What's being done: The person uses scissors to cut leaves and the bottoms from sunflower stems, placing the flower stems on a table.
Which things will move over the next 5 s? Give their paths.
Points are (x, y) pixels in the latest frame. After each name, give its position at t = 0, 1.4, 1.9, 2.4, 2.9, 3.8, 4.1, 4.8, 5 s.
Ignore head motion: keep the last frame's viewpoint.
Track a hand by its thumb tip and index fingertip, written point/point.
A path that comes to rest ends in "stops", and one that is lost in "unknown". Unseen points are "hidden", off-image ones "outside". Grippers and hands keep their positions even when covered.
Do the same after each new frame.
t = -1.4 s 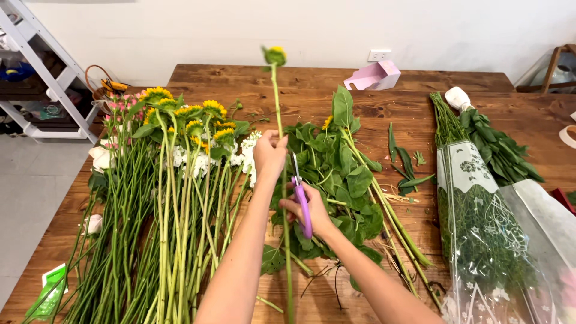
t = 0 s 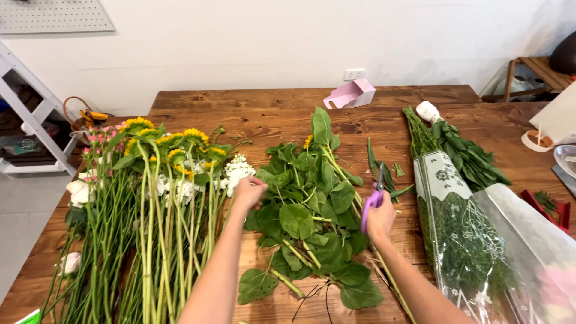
purple-handled scissors: (373, 200) (356, 180) (347, 175) (334, 186) (334, 190) (324, 200) (341, 180) (329, 210) (326, 214)
large sunflower with thick stem: (353, 193) (324, 160) (337, 201) (325, 199) (324, 202) (321, 219) (332, 204) (315, 220) (316, 221)
left hand: (266, 187)/(263, 186) (329, 164)/(326, 161) (340, 201)/(333, 200) (318, 166)/(310, 164) (297, 177)/(302, 179) (301, 204)/(302, 206) (303, 230)/(306, 231) (303, 191)/(302, 183) (305, 193)/(304, 186)
right hand: (362, 201)/(369, 200) (333, 177)/(341, 170) (329, 175)/(337, 166) (317, 193)/(325, 182) (317, 192)/(326, 183) (311, 205)/(319, 196) (326, 182)/(337, 174) (313, 199)/(317, 209) (304, 207)/(315, 219)

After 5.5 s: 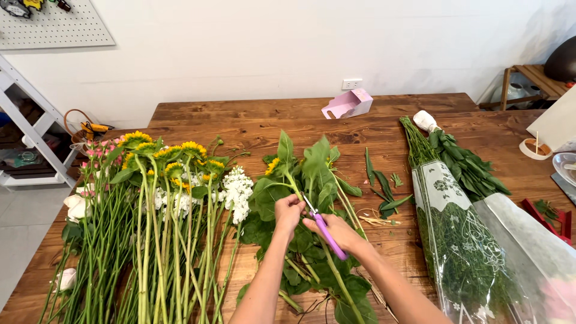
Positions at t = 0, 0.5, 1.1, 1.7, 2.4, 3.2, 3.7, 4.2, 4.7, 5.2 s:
purple-handled scissors: (323, 228) (336, 218) (332, 209) (334, 200) (347, 202) (337, 208) (335, 216) (325, 230) (329, 223) (311, 274)
large sunflower with thick stem: (315, 230) (317, 229) (313, 227) (322, 225) (316, 228) (318, 223) (309, 220) (293, 203) (280, 184) (227, 174)
left hand: (303, 203)/(303, 195) (304, 190)/(301, 191) (302, 185)/(305, 183) (311, 188)/(312, 186) (319, 188)/(308, 189) (305, 184)/(307, 184) (289, 177)/(294, 176) (284, 177)/(290, 180) (290, 198)/(294, 198) (243, 184)/(246, 190)
right hand: (302, 221)/(318, 233) (320, 203)/(320, 219) (313, 191)/(316, 211) (319, 184)/(319, 200) (336, 181)/(333, 200) (328, 189)/(322, 209) (322, 200)/(319, 219) (307, 239)/(307, 231) (312, 219)/(313, 214) (302, 251)/(296, 282)

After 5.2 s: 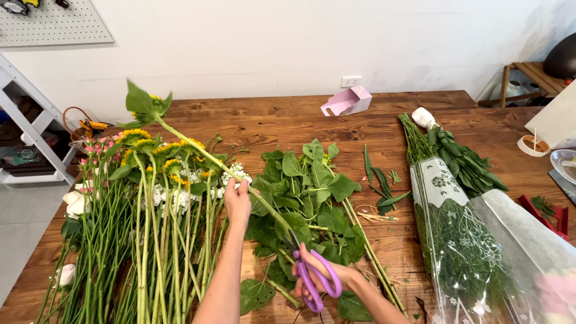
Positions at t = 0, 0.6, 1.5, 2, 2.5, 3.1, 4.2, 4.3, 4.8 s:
purple-handled scissors: (311, 270) (308, 266) (317, 223) (336, 217) (323, 237) (292, 223) (216, 249) (231, 238) (340, 213)
large sunflower with thick stem: (227, 171) (231, 179) (274, 191) (317, 170) (297, 186) (258, 199) (166, 266) (167, 227) (167, 227)
left hand: (243, 180)/(245, 187) (248, 188)/(249, 196) (289, 204)/(291, 205) (306, 229)/(309, 243) (295, 169)/(289, 163) (263, 180)/(261, 180) (182, 235)/(173, 238) (195, 217)/(189, 220) (311, 198)/(308, 196)
right hand: (302, 247)/(295, 277) (298, 242)/(294, 270) (295, 226)/(300, 214) (318, 213)/(323, 199) (305, 233)/(307, 220) (275, 218)/(278, 212) (197, 252)/(200, 242) (212, 240)/(216, 232) (328, 213)/(334, 206)

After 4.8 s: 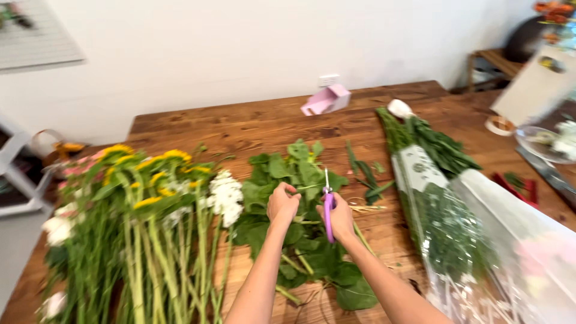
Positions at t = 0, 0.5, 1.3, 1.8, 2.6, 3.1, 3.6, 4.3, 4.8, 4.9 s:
purple-handled scissors: (328, 207) (373, 240) (388, 215) (353, 200) (305, 196) (311, 201) (312, 197) (310, 185) stops
small sunflower with thin curved stem: hidden (348, 227) (344, 222) (328, 205) (294, 209) (296, 207) (296, 207) (302, 208) (306, 209) (307, 209)
sunflower with green budding head: hidden hidden (378, 193) (380, 229) (347, 191) stops
left hand: (299, 196)/(296, 194) (354, 227)/(351, 223) (346, 213)/(349, 218) (339, 218)/(344, 227) (281, 179)/(280, 181) (285, 178)/(287, 178) (285, 181)/(288, 181) (290, 178)/(292, 180) stops
right hand: (317, 208)/(322, 201) (370, 231)/(366, 240) (372, 214)/(377, 208) (334, 197)/(338, 195) (285, 197)/(293, 193) (294, 181)/(297, 205) (293, 173)/(297, 202) (289, 170)/(297, 188) (287, 164)/(295, 187) (286, 164)/(295, 188)

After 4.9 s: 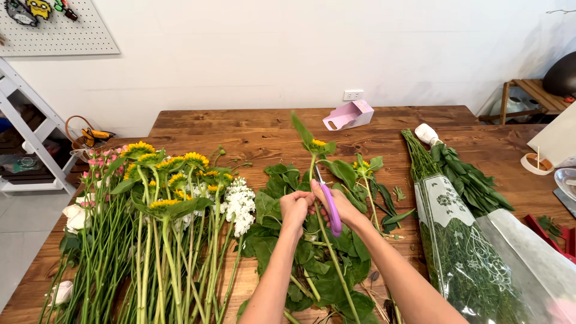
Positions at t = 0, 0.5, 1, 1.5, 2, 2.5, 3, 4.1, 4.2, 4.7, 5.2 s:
purple-handled scissors: (328, 203) (329, 202) (328, 202) (333, 199) (335, 182) (336, 181) (343, 193) (337, 252) (337, 252) (330, 195) (334, 191)
small sunflower with thin curved stem: (324, 229) (325, 230) (324, 230) (320, 229) (323, 229) (324, 227) (321, 229) (304, 219) (306, 220) (323, 224) (332, 228)
left hand: (314, 194)/(315, 196) (315, 194)/(318, 195) (315, 194)/(318, 196) (309, 196)/(315, 195) (313, 194)/(319, 193) (314, 194)/(321, 194) (314, 195)/(317, 195) (285, 172)/(283, 174) (286, 173)/(284, 175) (307, 183)/(305, 185) (320, 191)/(317, 194)
right hand: (309, 182)/(315, 206) (312, 179)/(315, 207) (310, 183)/(316, 207) (319, 178)/(318, 198) (311, 169)/(321, 189) (312, 169)/(324, 189) (327, 172)/(326, 196) (315, 256)/(318, 248) (315, 258)/(319, 249) (309, 177)/(312, 197) (309, 173)/(315, 201)

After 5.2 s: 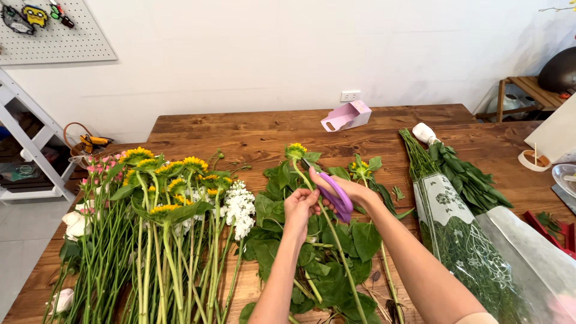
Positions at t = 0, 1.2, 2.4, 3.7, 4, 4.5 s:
purple-handled scissors: (332, 192) (331, 192) (331, 212) (321, 276) (315, 284) (317, 279)
small sunflower with thin curved stem: (331, 228) (330, 229) (322, 232) (211, 171) (204, 174) (213, 179)
left hand: (319, 192)/(316, 195) (319, 192)/(315, 196) (303, 188)/(303, 190) (232, 179)/(238, 185) (227, 185)/(233, 190) (237, 194)/(242, 199)
right hand: (307, 174)/(314, 202) (309, 172)/(315, 197) (307, 206)/(313, 216) (311, 260)/(298, 275) (305, 263)/(299, 291) (305, 258)/(303, 286)

